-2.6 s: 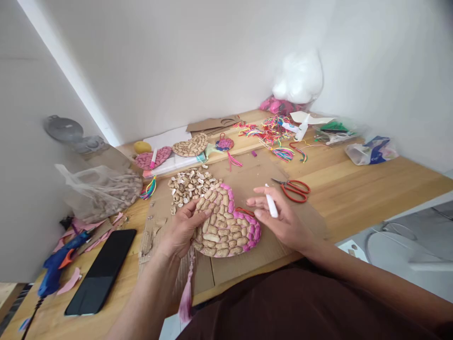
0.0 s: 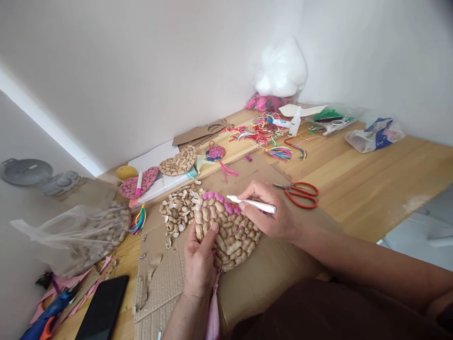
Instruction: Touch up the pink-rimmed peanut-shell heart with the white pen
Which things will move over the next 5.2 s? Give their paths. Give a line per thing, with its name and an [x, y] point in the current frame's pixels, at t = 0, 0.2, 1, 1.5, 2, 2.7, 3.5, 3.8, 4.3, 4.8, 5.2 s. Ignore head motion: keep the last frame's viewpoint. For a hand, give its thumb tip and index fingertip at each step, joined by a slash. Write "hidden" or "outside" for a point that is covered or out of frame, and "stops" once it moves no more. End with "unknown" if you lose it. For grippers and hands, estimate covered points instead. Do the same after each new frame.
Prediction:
pink-rimmed peanut-shell heart with tassel: [226, 234] [228, 234] [228, 234] [227, 234] [228, 232] [225, 239] [222, 241] [222, 241] [221, 246] [223, 246] [225, 241]
white pen: [251, 203] [249, 209] [250, 208] [250, 210] [254, 202] [229, 223] [227, 225] [226, 225] [217, 226] [220, 226] [227, 220]
left hand: [217, 222]/[208, 208] [218, 222]/[209, 208] [221, 222]/[211, 211] [223, 223]/[210, 207] [222, 224]/[208, 206] [222, 226]/[215, 214] [220, 226]/[212, 211] [220, 226]/[212, 212] [221, 227]/[213, 212] [220, 226]/[213, 213] [219, 227]/[209, 211]
right hand: [243, 205]/[242, 206] [242, 211]/[240, 212] [242, 209]/[242, 210] [243, 213]/[239, 213] [246, 206]/[242, 203] [228, 223]/[225, 223] [231, 225]/[226, 229] [228, 227]/[227, 231] [219, 227]/[213, 229] [224, 227]/[221, 233] [226, 219]/[224, 223]

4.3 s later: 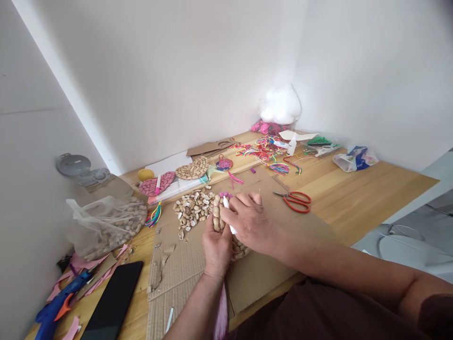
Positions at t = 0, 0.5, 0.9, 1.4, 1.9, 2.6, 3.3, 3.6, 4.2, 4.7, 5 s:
pink-rimmed peanut-shell heart with tassel: [231, 233] [232, 234] [234, 229] [234, 229] [236, 231] stops
white pen: [229, 214] [232, 215] [239, 208] [239, 210] [241, 208] [244, 208] [245, 210] [245, 207] [244, 195] [240, 191] [240, 196]
right hand: [231, 215]/[226, 217] [235, 216]/[232, 221] [238, 207]/[236, 210] [240, 211]/[238, 215] [240, 211]/[240, 213] [242, 210]/[242, 213] [245, 211]/[242, 213] [243, 209]/[241, 210] [238, 198]/[238, 199] [234, 192]/[234, 195] [233, 198]/[233, 199]

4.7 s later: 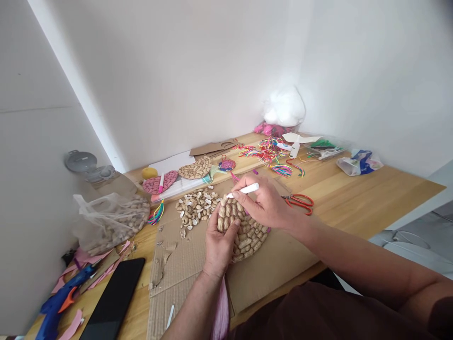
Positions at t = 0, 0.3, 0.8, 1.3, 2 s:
white pen: [243, 191] [243, 196] [239, 207] [240, 209] [240, 212]
right hand: [237, 192]/[237, 195] [236, 198]/[236, 199] [232, 209]/[231, 209] [233, 210]/[232, 209] [233, 213]/[232, 213]

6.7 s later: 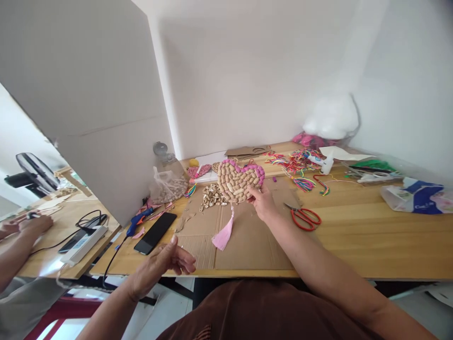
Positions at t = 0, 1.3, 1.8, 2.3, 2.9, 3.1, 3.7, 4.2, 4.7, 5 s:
pink-rimmed peanut-shell heart with tassel: [239, 180] [239, 180] [240, 178] [244, 175] [233, 190] [232, 192] [229, 193] [230, 193] [226, 191] [230, 193]
white pen: hidden [258, 194] [260, 193] [264, 188] [253, 196] [252, 197] [249, 198] [250, 198] [264, 177] [232, 162]
left hand: [183, 240]/[197, 262] [266, 224]/[264, 222] [265, 233]/[264, 229] [212, 164]/[211, 166] [224, 186]/[229, 185] [225, 189]/[229, 186] [215, 186]/[226, 183] [219, 185]/[224, 183] [217, 184]/[217, 180] [221, 185]/[221, 178]
right hand: [247, 185]/[249, 182] [246, 187]/[249, 185] [247, 185]/[250, 184] [253, 181]/[255, 177] [240, 191]/[243, 189] [239, 192]/[242, 192] [239, 195]/[242, 192] [237, 195]/[241, 194] [255, 176]/[257, 178] [225, 161]/[224, 167]

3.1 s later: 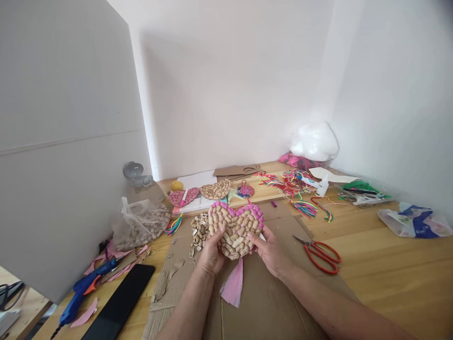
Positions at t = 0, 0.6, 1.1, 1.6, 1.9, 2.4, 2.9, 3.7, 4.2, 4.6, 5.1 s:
pink-rimmed peanut-shell heart with tassel: [235, 230] [233, 232] [233, 231] [228, 229] [234, 232] [227, 229] [218, 220] [225, 208] [223, 196] [223, 196] [227, 193]
white pen: [263, 236] [260, 238] [260, 238] [276, 210] [247, 199] [226, 194] [233, 197] [257, 174] [255, 176] [254, 177] [251, 179]
left hand: [226, 225]/[228, 218] [214, 223]/[225, 217] [219, 222]/[223, 216] [217, 221]/[214, 213] [224, 223]/[219, 211] [224, 222]/[221, 213] [217, 222]/[212, 212] [227, 197]/[225, 190] [221, 191]/[218, 185] [223, 192]/[219, 178] [230, 195]/[229, 180]
right hand: [247, 232]/[247, 227] [247, 235]/[247, 228] [245, 235]/[246, 230] [266, 210]/[265, 209] [239, 199]/[232, 204] [220, 193]/[221, 197] [223, 199]/[224, 200] [246, 175]/[240, 170] unknown

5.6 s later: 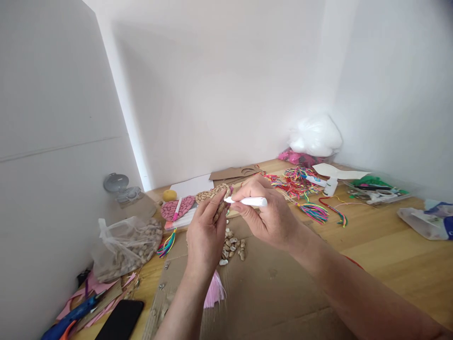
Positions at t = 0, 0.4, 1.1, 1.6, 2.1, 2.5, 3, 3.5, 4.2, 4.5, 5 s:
pink-rimmed peanut-shell heart with tassel: [222, 206] [221, 210] [223, 210] [224, 208] [226, 207] [227, 208] [227, 209] [228, 208] [227, 210] [228, 210] [230, 214]
white pen: [246, 201] [246, 200] [249, 194] [251, 190] [251, 191] [255, 187] [256, 185] [259, 180] [259, 183] [258, 183] [256, 187]
left hand: [226, 208]/[226, 189] [225, 207]/[225, 190] [223, 209]/[228, 193] [224, 210]/[229, 194] [226, 210]/[230, 195] [228, 210]/[231, 194] [228, 210]/[233, 195] [234, 209]/[235, 194] [234, 211]/[234, 195] [233, 211]/[234, 195] [233, 212]/[230, 195]
right hand: [235, 204]/[237, 206] [236, 200]/[238, 204] [240, 195]/[242, 198] [242, 192]/[245, 198] [241, 192]/[245, 197] [247, 187]/[249, 192] [248, 184]/[250, 191] [252, 178]/[253, 185] [250, 181]/[252, 190] [249, 181]/[252, 189] [248, 185]/[249, 192]

